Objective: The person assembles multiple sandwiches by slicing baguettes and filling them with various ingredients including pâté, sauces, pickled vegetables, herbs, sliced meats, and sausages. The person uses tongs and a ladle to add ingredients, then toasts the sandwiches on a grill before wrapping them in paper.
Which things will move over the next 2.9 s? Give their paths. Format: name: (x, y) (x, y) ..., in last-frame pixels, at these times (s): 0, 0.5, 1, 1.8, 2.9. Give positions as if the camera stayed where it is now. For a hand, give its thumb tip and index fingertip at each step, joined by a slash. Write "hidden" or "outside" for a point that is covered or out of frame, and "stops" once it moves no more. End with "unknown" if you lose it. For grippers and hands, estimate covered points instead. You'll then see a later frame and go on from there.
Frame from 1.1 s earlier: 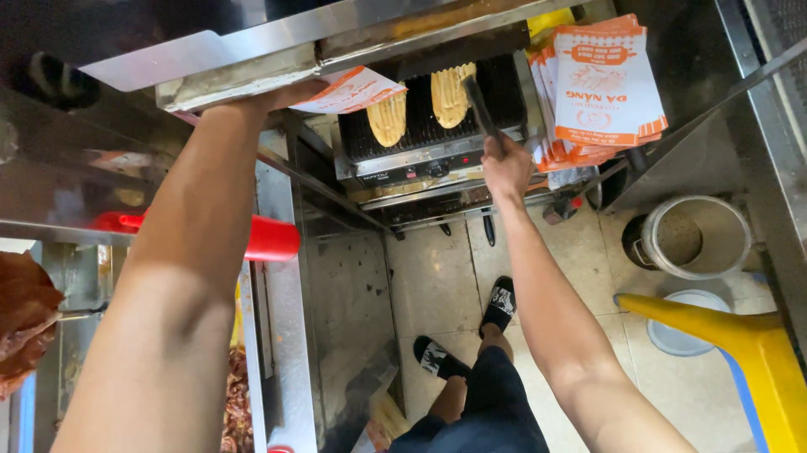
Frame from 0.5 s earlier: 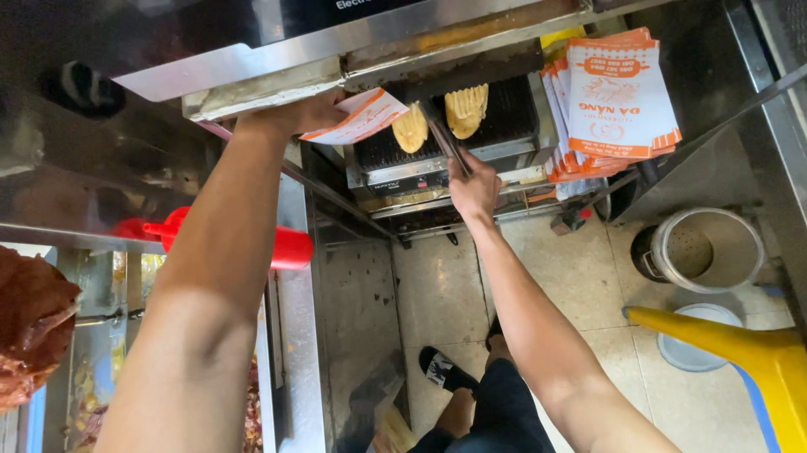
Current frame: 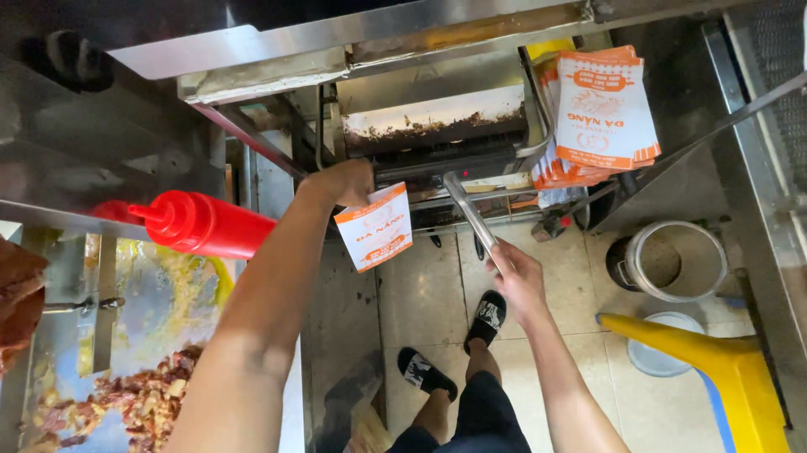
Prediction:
metal tongs: (477, 223) (427, 262) (320, 391) outside outside
white and orange paper sandwich bag: (376, 228) (377, 250) (353, 319) outside outside
sandwich press grill lid: (432, 126) (433, 154) (422, 177) (422, 177) hidden
left hand: (361, 206)/(361, 199) (368, 240)/(363, 228) (349, 327)/(338, 318) outside outside
right hand: (495, 250)/(488, 243) (459, 284)/(453, 263) (389, 352)/(375, 327) outside outside

